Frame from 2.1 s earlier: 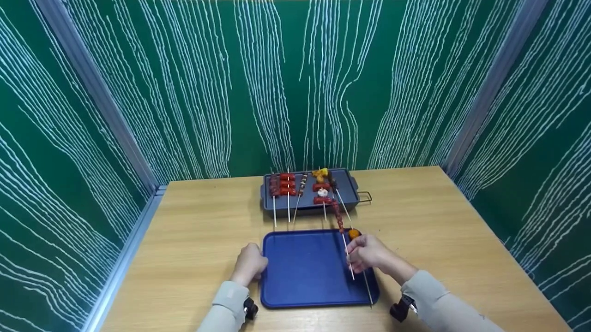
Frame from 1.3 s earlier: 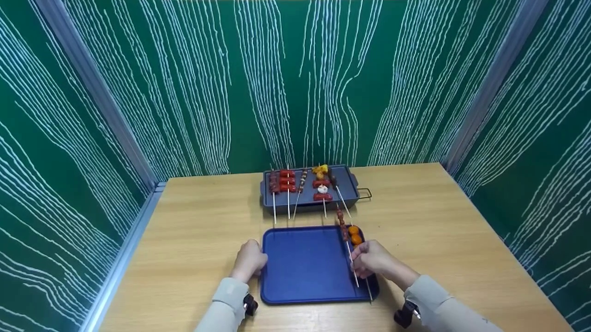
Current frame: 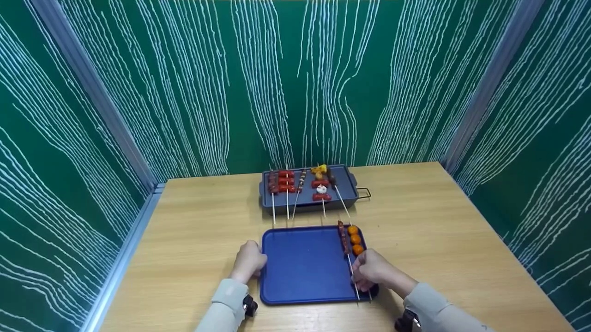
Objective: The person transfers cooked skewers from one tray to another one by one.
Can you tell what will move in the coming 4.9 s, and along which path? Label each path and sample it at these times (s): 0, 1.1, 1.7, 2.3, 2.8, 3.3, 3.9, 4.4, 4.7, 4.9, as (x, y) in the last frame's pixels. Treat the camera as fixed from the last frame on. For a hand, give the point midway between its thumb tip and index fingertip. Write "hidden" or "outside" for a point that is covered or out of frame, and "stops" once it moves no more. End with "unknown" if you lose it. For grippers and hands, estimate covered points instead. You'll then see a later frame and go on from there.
right hand: (366, 275) (365, 280) (368, 268) (368, 244) (367, 224) (365, 207) (361, 198) (358, 194) stops

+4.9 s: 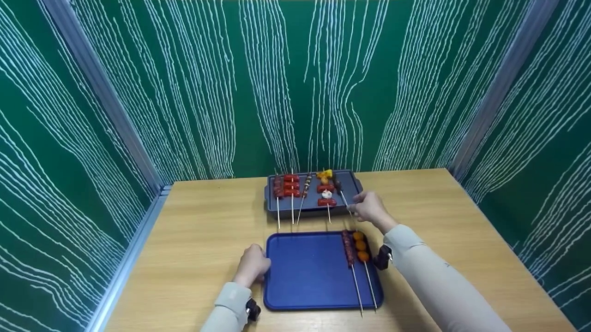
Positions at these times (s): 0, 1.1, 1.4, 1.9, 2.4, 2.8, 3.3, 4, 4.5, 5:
right hand: (362, 203) (360, 210) (359, 210) (358, 209) (357, 207) (356, 207) (356, 207) (358, 207) (359, 209) (358, 215)

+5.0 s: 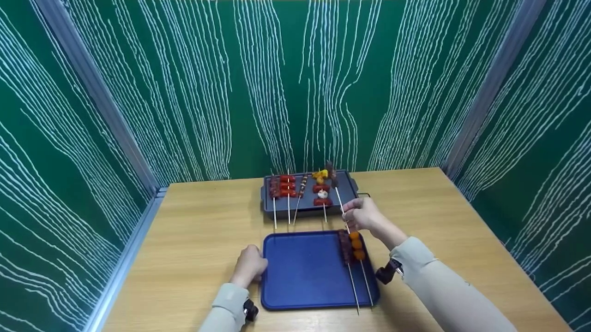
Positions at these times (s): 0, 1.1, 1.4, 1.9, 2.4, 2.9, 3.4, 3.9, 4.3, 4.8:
dark brown meat skewer: (335, 184) (338, 199) (337, 204) (337, 212) (338, 219) (340, 227) (337, 237) (333, 245) (333, 250) (333, 253)
right hand: (354, 213) (356, 229) (357, 234) (356, 243) (357, 252) (359, 259) (355, 269) (351, 277) (351, 281) (352, 284)

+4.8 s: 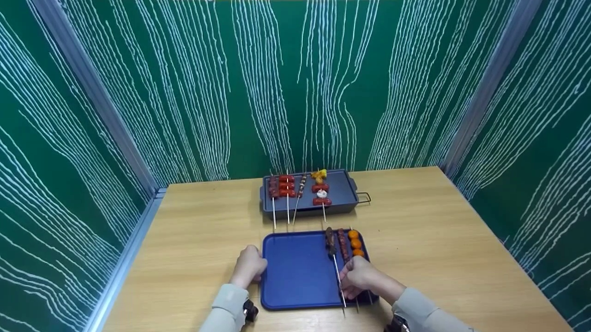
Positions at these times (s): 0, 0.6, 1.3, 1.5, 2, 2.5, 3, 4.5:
right hand: (352, 283) (355, 286) (355, 285) (354, 280) (355, 259) (352, 240) (352, 222) (340, 209)

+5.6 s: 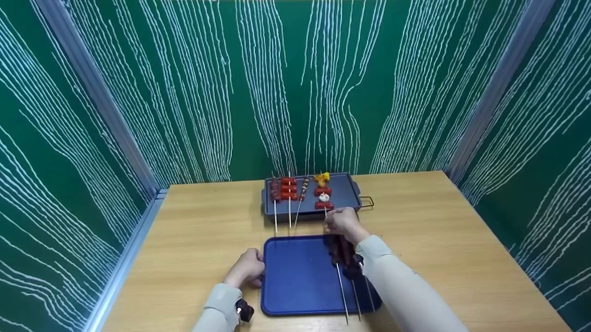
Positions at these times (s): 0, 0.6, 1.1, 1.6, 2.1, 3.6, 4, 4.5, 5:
mixed sausage, mushroom and pepper skewer: (324, 197) (324, 197) (323, 197) (324, 196) (326, 194) (325, 191) (327, 194) (326, 200) (329, 209)
right hand: (338, 218) (337, 218) (337, 216) (337, 216) (338, 214) (341, 215) (343, 220) (345, 226) (347, 236)

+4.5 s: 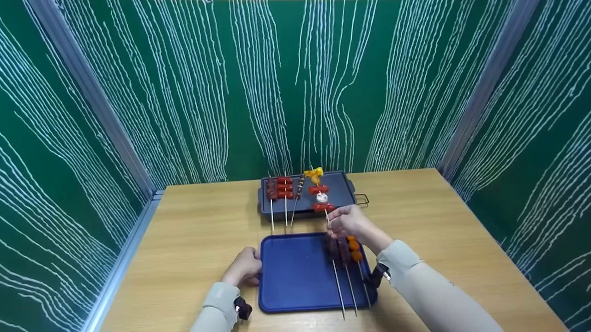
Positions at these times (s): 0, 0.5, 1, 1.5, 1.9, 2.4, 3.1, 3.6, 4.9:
mixed sausage, mushroom and pepper skewer: (321, 197) (324, 206) (325, 217) (323, 226) (323, 235) (321, 248) (321, 260) (318, 265) (317, 268)
right hand: (341, 223) (342, 232) (342, 245) (340, 255) (340, 264) (338, 278) (336, 290) (334, 295) (333, 297)

